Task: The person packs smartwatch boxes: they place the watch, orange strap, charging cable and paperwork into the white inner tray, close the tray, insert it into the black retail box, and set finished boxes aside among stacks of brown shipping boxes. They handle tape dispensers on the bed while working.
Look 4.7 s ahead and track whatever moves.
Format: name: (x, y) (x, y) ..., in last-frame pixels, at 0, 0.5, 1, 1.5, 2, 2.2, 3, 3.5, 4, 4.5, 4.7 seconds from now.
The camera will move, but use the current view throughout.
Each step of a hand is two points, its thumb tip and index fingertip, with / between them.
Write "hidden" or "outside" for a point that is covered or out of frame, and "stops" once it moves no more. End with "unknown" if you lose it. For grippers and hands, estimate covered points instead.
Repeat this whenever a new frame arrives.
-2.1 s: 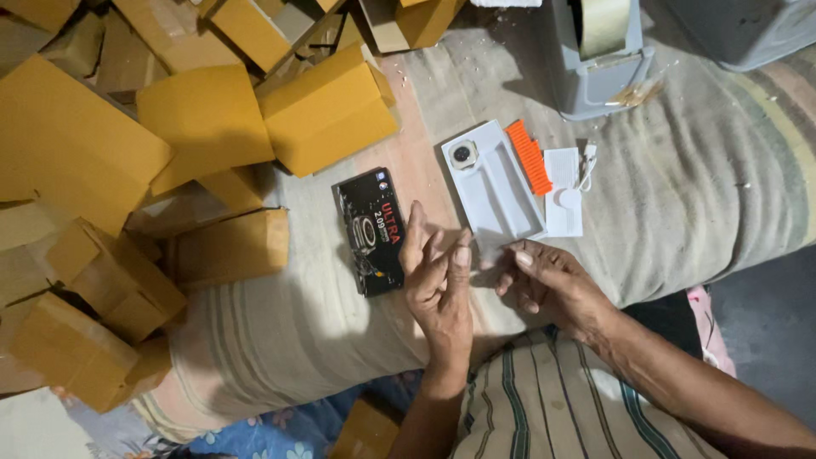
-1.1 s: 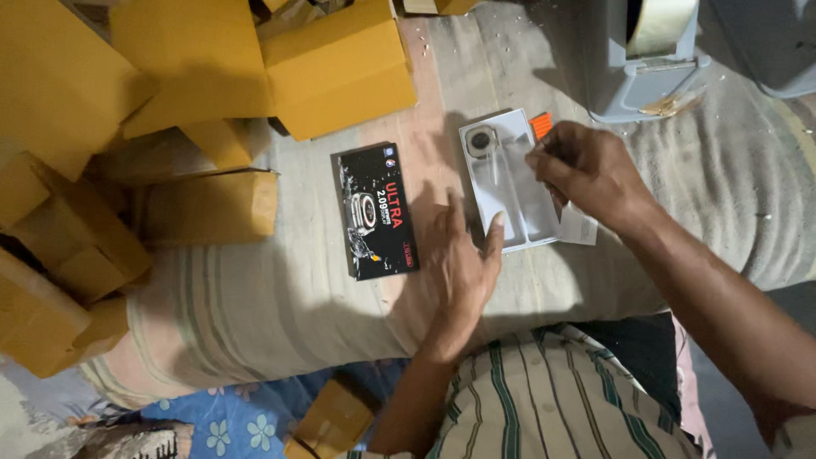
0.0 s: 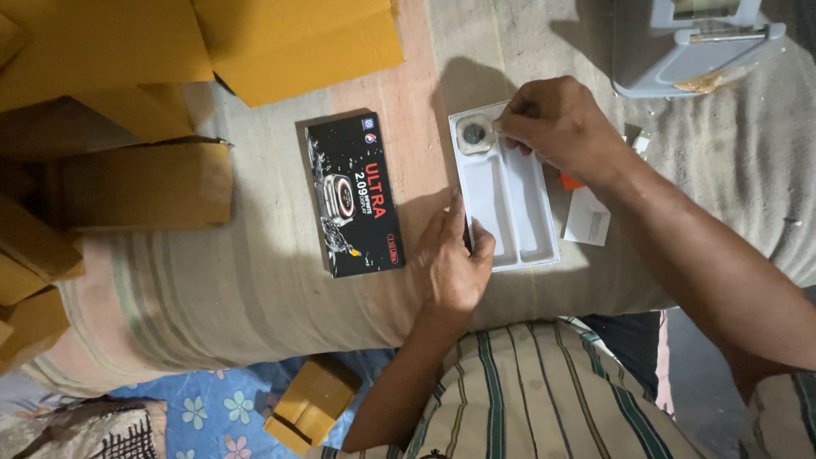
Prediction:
left hand: (477, 226)/(457, 187) (483, 224)/(464, 188) (482, 223)/(464, 186) (482, 224)/(464, 185) (482, 225)/(462, 188) (483, 225)/(452, 175) (518, 169)/(459, 122) (516, 161)/(459, 114) (502, 174)/(464, 114) (522, 170)/(461, 113) (527, 178)/(460, 116)
right hand: (503, 122)/(509, 132) (504, 124)/(507, 134) (504, 119)/(510, 128) (498, 119)/(504, 129) (492, 120)/(501, 134) (494, 122)/(502, 134) (501, 119)/(512, 128) (520, 109)/(539, 116) (472, 188)/(472, 110) (512, 156)/(511, 99) (528, 162)/(512, 102)

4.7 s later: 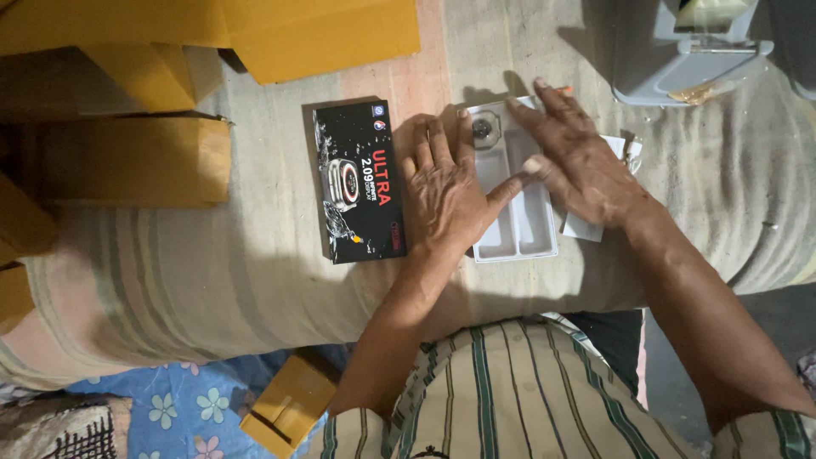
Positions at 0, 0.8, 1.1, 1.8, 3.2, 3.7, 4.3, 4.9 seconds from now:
left hand: (522, 180)/(460, 116) (534, 197)/(463, 124) (538, 188)/(482, 108) (519, 199)/(476, 122) (518, 211)/(469, 136) (528, 214)/(451, 139) (508, 225)/(430, 170) (516, 245)/(438, 183)
right hand: (527, 162)/(513, 105) (536, 151)/(522, 104) (542, 144)/(523, 106) (502, 195)/(520, 127) (500, 190)/(514, 142) (512, 213)/(530, 155) (450, 191)/(463, 114) (450, 214)/(467, 141)

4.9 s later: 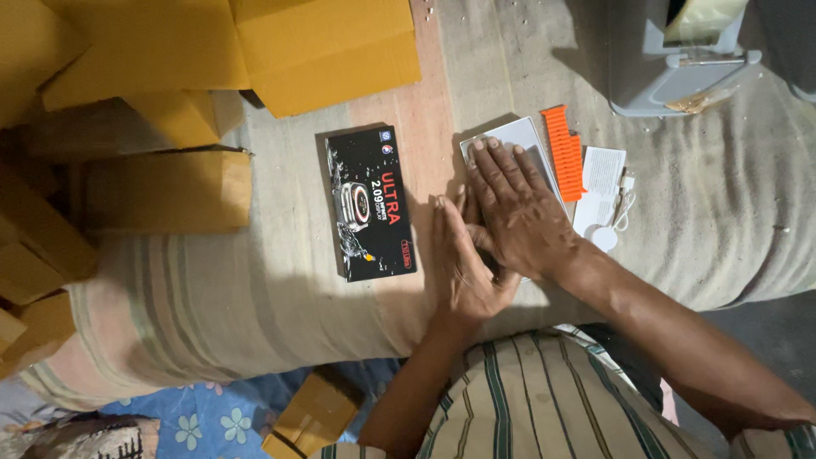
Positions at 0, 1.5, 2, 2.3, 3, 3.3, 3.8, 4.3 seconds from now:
white inner tray with smartwatch: (518, 189) (516, 192) (531, 218) (514, 234) (525, 219) (515, 225) (543, 225) (531, 225)
white cardboard box base: hidden (482, 195) (501, 234) (495, 244) (485, 235) (489, 244) (505, 220) (505, 220)
left hand: (527, 257)/(446, 200) (502, 236)/(457, 191) (468, 226)/(472, 185) (456, 205)/(507, 188) (440, 195)/(480, 177) (450, 190)/(494, 175) (447, 207)/(422, 176) (511, 237)/(468, 175)
right hand: (460, 229)/(474, 159) (523, 178)/(533, 175) (534, 196)/(548, 198) (517, 219)/(529, 215) (529, 203)/(544, 210) (518, 211)/(534, 211) (546, 210)/(559, 199) (535, 214)/(550, 207)

